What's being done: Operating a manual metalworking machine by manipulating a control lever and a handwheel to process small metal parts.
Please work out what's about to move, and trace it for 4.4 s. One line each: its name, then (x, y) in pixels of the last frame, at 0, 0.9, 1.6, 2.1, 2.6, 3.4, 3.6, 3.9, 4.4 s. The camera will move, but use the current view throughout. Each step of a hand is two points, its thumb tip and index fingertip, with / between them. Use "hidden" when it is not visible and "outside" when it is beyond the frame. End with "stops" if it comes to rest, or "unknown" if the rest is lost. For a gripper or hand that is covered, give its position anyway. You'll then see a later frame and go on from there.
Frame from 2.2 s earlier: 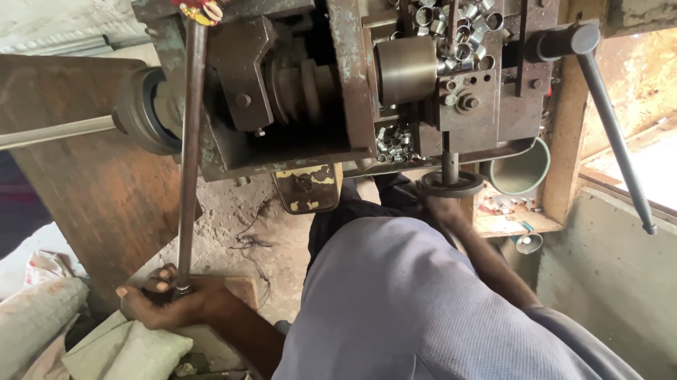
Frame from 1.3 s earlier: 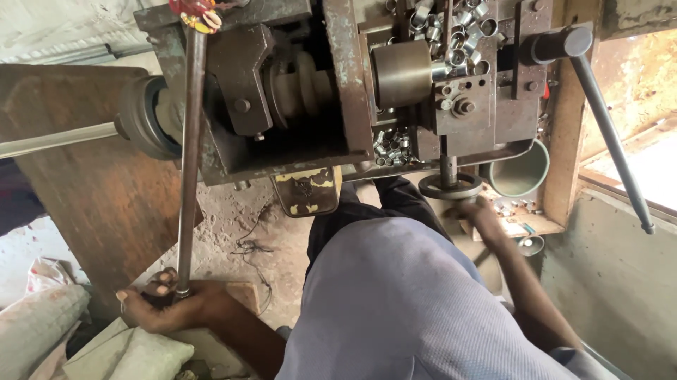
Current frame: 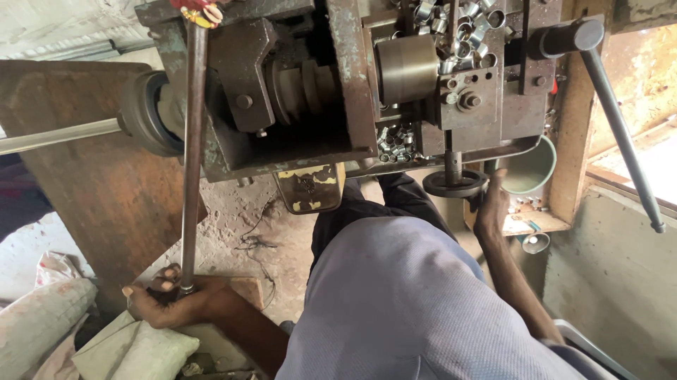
long steel control lever: (193, 148) (197, 144) (190, 147) (193, 148) (194, 147) (201, 155) (209, 153) (223, 146) (229, 165)
left hand: (164, 274)/(135, 295) (176, 271)/(153, 291) (160, 273)/(128, 295) (158, 275)/(132, 294) (158, 275)/(131, 291) (186, 279)/(160, 296) (197, 283)/(176, 279) (240, 271)/(230, 255) (254, 273)/(242, 254)
right hand: (505, 172)/(472, 193) (443, 183)/(436, 178) (455, 192)/(452, 188) (511, 170)/(476, 178) (437, 191)/(433, 199) (469, 203)/(453, 207) (423, 202)/(417, 192) (459, 193)/(470, 189) (477, 155)/(558, 52)

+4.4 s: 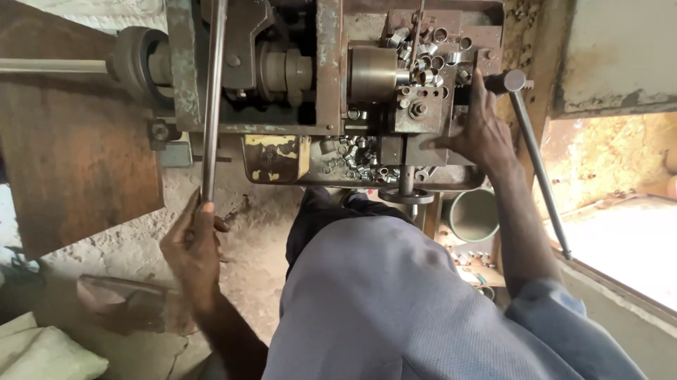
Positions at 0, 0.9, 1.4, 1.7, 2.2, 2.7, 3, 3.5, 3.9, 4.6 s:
long steel control lever: (213, 100) (214, 125) (213, 123) (214, 124) (218, 120) (214, 101) (212, 96) (212, 98) (215, 102) (217, 114)
left hand: (210, 209)/(202, 193) (216, 211)/(213, 203) (213, 207)/(211, 203) (213, 209)/(211, 204) (215, 209)/(212, 204) (212, 208)/(209, 205) (209, 204)/(207, 200) (208, 206)/(208, 202) stops
right hand: (427, 148)/(486, 68) (443, 110)/(446, 43) (444, 108)/(445, 32) (445, 108)/(438, 37) (445, 107)/(432, 45) (442, 111)/(436, 65) (441, 116)/(440, 79) (436, 92)/(437, 51) (428, 83)/(422, 47) (418, 90)/(417, 54)

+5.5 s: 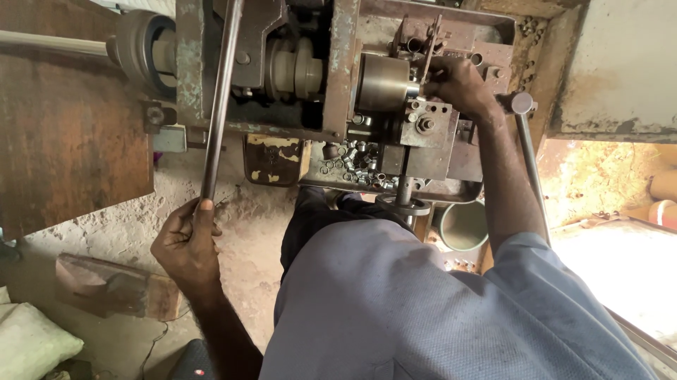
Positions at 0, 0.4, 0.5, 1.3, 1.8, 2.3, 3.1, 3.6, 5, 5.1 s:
long steel control lever: (220, 103) (220, 104) (217, 104) (217, 105) (220, 105) (218, 107) (228, 98) (231, 81) (199, 126) (199, 126)
bunch of small shiny metal rings: (432, 66) (433, 70) (430, 67) (423, 60) (419, 52) hidden hidden hidden hidden hidden
left hand: (206, 201)/(204, 199) (207, 201)/(206, 199) (205, 201)/(205, 199) (207, 201)/(205, 201) (206, 203)/(205, 201) (207, 201)/(206, 199) (203, 201)/(204, 199) (202, 197)/(202, 196) (259, 222)/(283, 214) (306, 235)/(315, 227)
right hand: (425, 85)/(419, 64) (424, 95)/(422, 68) (429, 86)/(427, 68) (424, 85)/(415, 73) (417, 70)/(412, 53) (436, 73)/(430, 65) (483, 46)/(484, 30) (454, 95)/(467, 91) (358, 130)/(361, 118) (359, 127)/(358, 113)

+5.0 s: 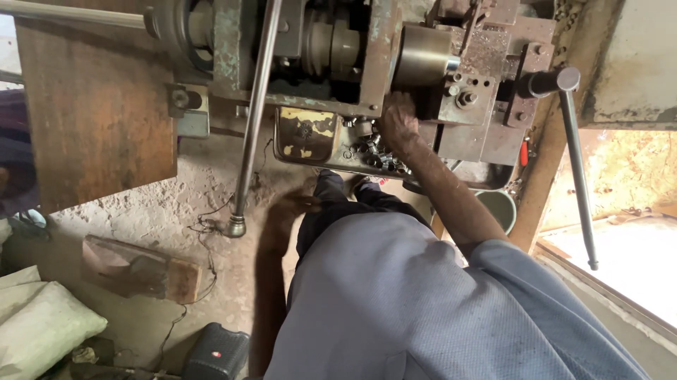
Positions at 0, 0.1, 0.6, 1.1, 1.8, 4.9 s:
left hand: (284, 200)/(307, 194) (327, 217)/(336, 210) (319, 224)/(323, 230) (322, 232)/(329, 227) (307, 230)/(320, 230) (130, 217)/(89, 204)
right hand: (382, 114)/(385, 102) (383, 111)/(383, 96) (398, 90)/(399, 77) (373, 97)/(374, 88) (387, 91)/(391, 86) outside

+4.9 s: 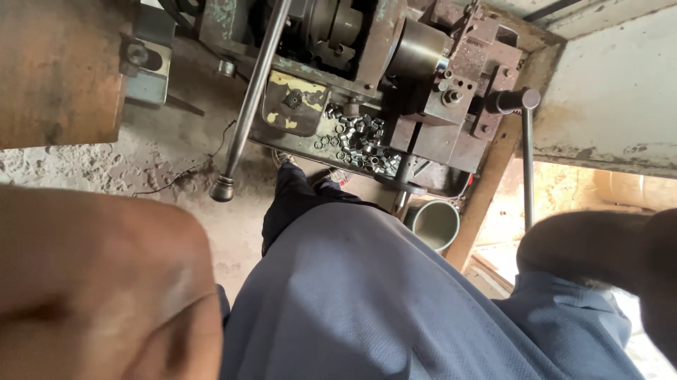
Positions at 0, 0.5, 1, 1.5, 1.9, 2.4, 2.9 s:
long steel control lever: (259, 74) (259, 74) outside outside outside outside outside
round metal handwheel: (403, 186) (403, 186) (403, 192) (396, 203) (399, 197) stops
left hand: (114, 180)/(63, 157) (282, 143)/(249, 119) (156, 93)/(153, 82) (134, 86)/(109, 64) (156, 76)/(107, 58) (160, 66)/(94, 39) (113, 81)/(57, 65)
right hand: outside/(673, 69) (462, 194)/(471, 187) (406, 177)/(401, 178) (376, 190)/(375, 191) (375, 177)/(376, 192) (401, 199)/(390, 203) (385, 185)/(377, 198)

